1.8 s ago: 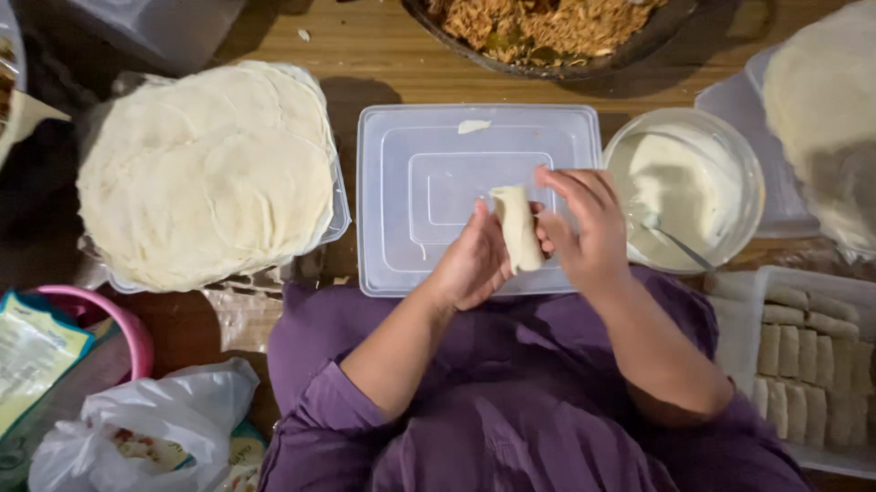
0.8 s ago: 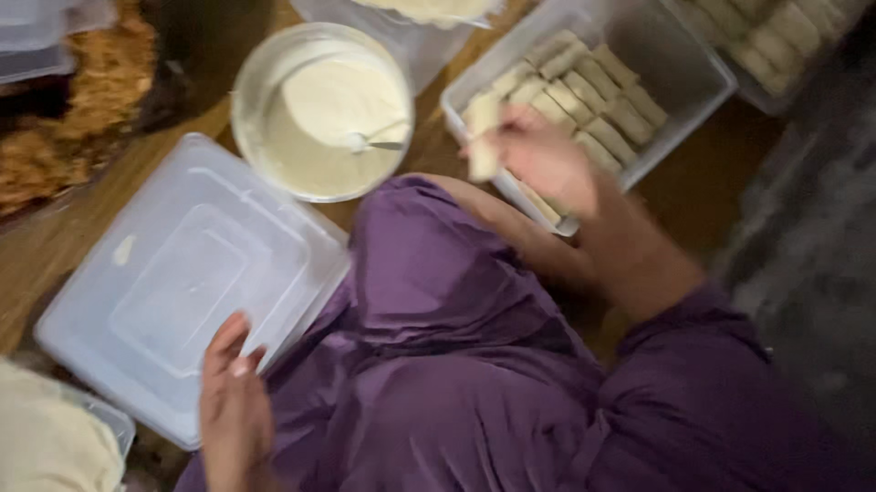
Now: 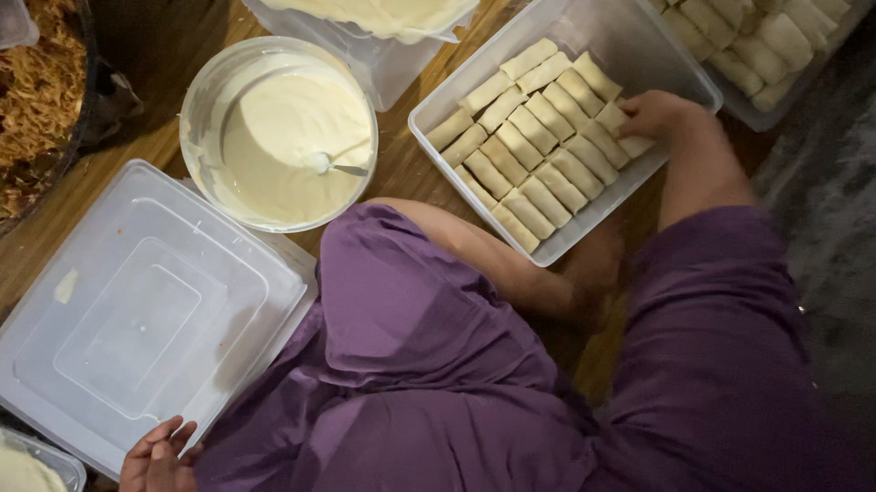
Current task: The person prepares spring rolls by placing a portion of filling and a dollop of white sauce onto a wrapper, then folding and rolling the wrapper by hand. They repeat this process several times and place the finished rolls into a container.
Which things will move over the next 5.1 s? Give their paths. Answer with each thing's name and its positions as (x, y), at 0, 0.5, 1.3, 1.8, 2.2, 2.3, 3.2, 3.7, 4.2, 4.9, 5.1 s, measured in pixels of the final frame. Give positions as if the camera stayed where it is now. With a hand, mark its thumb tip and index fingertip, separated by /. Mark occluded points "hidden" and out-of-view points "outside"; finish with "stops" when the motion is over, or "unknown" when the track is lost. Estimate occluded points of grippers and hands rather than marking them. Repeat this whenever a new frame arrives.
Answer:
pale rolled spring roll: (626, 128) hidden hidden hidden hidden hidden hidden hidden hidden (611, 173) (611, 173)
thin spring roll wrapper: (16, 476) (16, 476) (16, 476) (25, 482) (20, 447) (2, 419) outside (117, 414) (139, 427) (64, 326) (150, 310)
left hand: (160, 442)/(166, 430) (124, 460)/(126, 449) (121, 332)/(117, 310) (129, 341)/(129, 323) (96, 361)/(81, 356) (75, 382)/(55, 383) outside outside outside/(37, 491) (53, 417)/(55, 418) (187, 391)/(181, 381)
right hand: (618, 137)/(621, 104) (574, 105)/(567, 95) outside outside outside outside outside (76, 407)/(84, 389) (98, 411)/(109, 408) (124, 312)/(129, 301) (217, 334)/(214, 327)

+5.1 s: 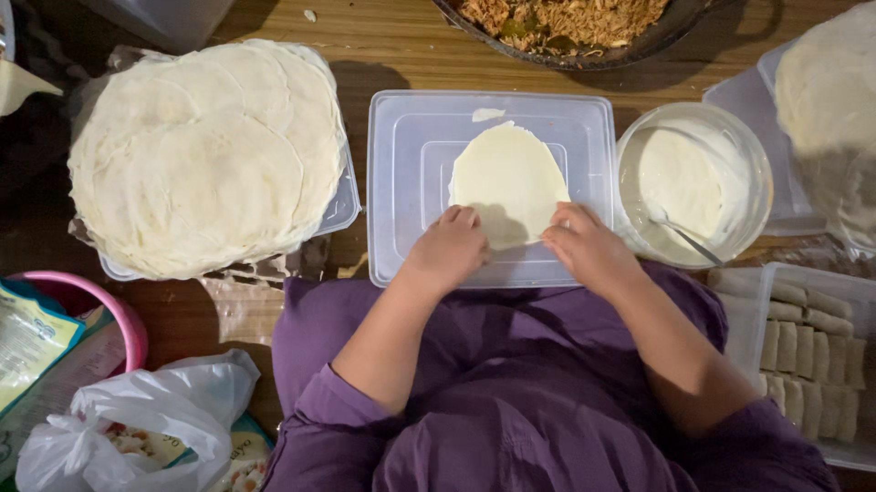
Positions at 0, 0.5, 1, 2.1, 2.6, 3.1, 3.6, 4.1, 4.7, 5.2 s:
small metal spoon: (682, 234) (682, 234) (682, 234) (682, 234) (682, 234) (682, 234) (682, 234) (682, 234) (682, 234) (655, 220)
portion of orange shredded filling: hidden hidden hidden (621, 26) (639, 0) (499, 203) (510, 201) (506, 205) stops
left hand: (481, 257)/(477, 245) (488, 234)/(479, 220) (468, 182)/(467, 161) (468, 191)/(468, 174) (468, 189)/(468, 173) (458, 185)/(456, 169) (491, 199)/(484, 195) (479, 206)/(483, 197) (480, 187)/(494, 180) (470, 184)/(481, 178)
right hand: (548, 246)/(548, 239) (626, 97)/(630, 89) outside (606, 37)/(617, 22) (636, 0)/outside (508, 204)/(504, 191) (528, 198)/(523, 185) (530, 196)/(505, 185) (684, 208)/(696, 214) (670, 219)/(666, 228)

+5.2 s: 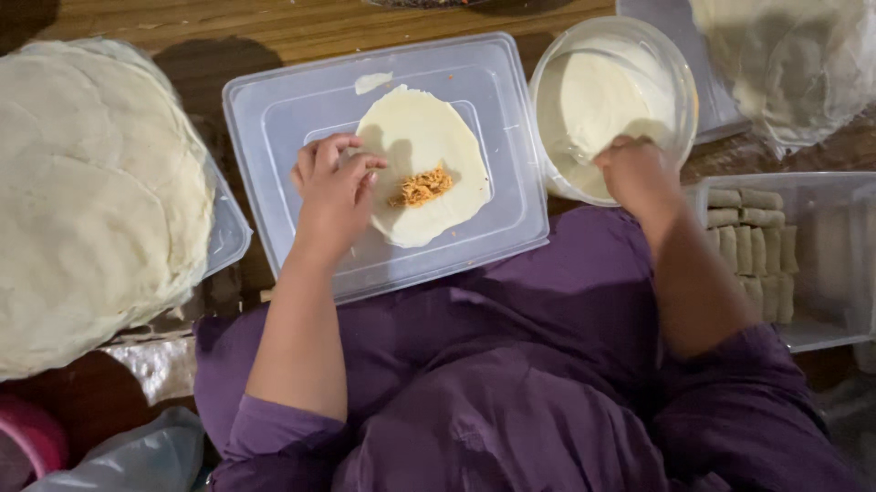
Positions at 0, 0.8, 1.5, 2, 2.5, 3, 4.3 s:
thin spring roll wrapper: (422, 165) (422, 165) (422, 165) (415, 152) (409, 149) (412, 147) (413, 143)
small metal spoon: (591, 159) (475, 175) (609, 162) (615, 167) stops
left hand: (371, 181)/(382, 171) (358, 199)/(356, 190) (395, 249)/(393, 248) (372, 200)/(364, 200) (360, 212)/(353, 203) (380, 205)/(380, 194) (431, 224)/(424, 181)
right hand: (605, 160)/(602, 169) (513, 205)/(501, 195) (616, 170)/(625, 155) (458, 172)/(452, 167) (396, 217)/(388, 187) (479, 181)/(475, 165) (433, 128)/(445, 127)

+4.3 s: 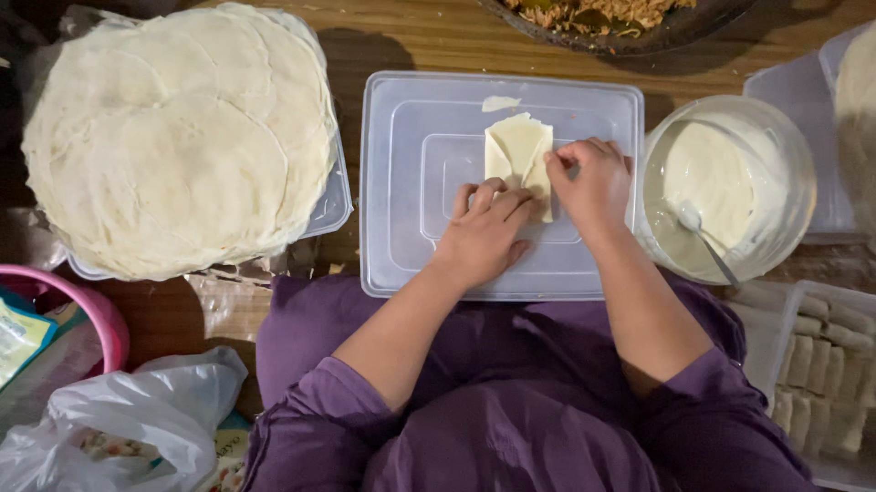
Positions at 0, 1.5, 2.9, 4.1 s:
thin spring roll wrapper: (519, 167) (524, 156) (526, 113) (632, 361)
left hand: (523, 248)/(529, 205) (515, 179)/(498, 158) (498, 124)/(499, 105) (568, 393)/(645, 331)
right hand: (547, 158)/(560, 160) (545, 176)/(542, 168) (548, 118)/(550, 106) (617, 396)/(699, 355)

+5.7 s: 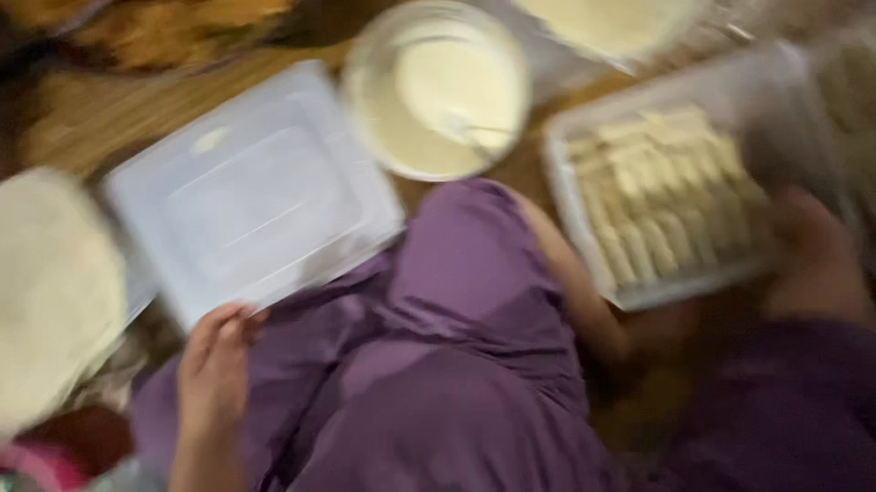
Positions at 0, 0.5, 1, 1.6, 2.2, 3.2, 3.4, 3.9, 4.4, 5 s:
thin spring roll wrapper: (66, 329) (66, 329) (66, 329) (66, 329) (47, 322) (154, 367) (243, 379) (315, 313) (243, 193) (274, 214)
left hand: (235, 326)/(239, 313) (58, 363)/(47, 361) outside outside outside (18, 416)/(16, 412) (107, 430)/(105, 423) (215, 346)/(217, 336) (217, 270)/(212, 258) (214, 239)/(194, 213)
right hand: (744, 183)/(756, 165) (497, 187)/(498, 158) (329, 261)/(318, 247) (332, 256)/(323, 246) (335, 255)/(326, 246) (120, 419)/(65, 355) (182, 417)/(194, 396) (283, 304)/(296, 300) (275, 227)/(282, 222) (299, 117)/(292, 105)

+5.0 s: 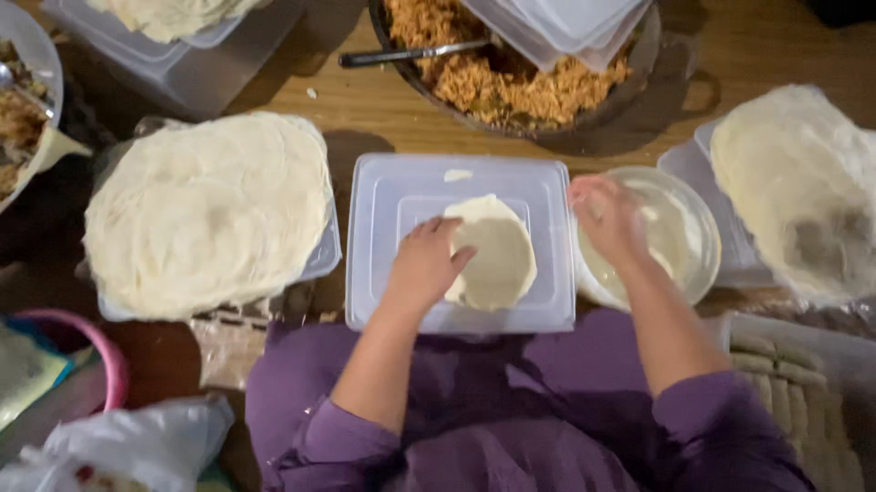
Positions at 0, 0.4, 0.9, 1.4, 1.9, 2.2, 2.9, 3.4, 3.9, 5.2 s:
small metal spoon: (640, 287) (640, 287) (640, 287) (640, 287) (640, 287) (640, 287) (640, 287) (640, 287) (640, 287) (624, 255)
portion of orange shredded filling: hidden hidden (528, 94) (520, 100) (500, 160) (471, 253) (471, 256) (473, 257) (474, 259) (482, 262)
left hand: (470, 258)/(460, 227) (420, 207)/(409, 176) (415, 202)/(409, 181) (416, 205)/(410, 187) (416, 208)/(409, 195) (439, 235)/(437, 220) (457, 259)/(455, 244) (467, 268)/(463, 258) (465, 274)/(461, 258) (474, 258)/(460, 236)
right hand: (570, 202)/(571, 192) (556, 100)/(556, 98) (525, 103)/(538, 92) (515, 109)/(529, 97) (499, 175)/(498, 160) (477, 264)/(473, 245) (488, 262)/(484, 255) (476, 259)/(476, 259) (487, 267)/(485, 259) (638, 269)/(634, 274)

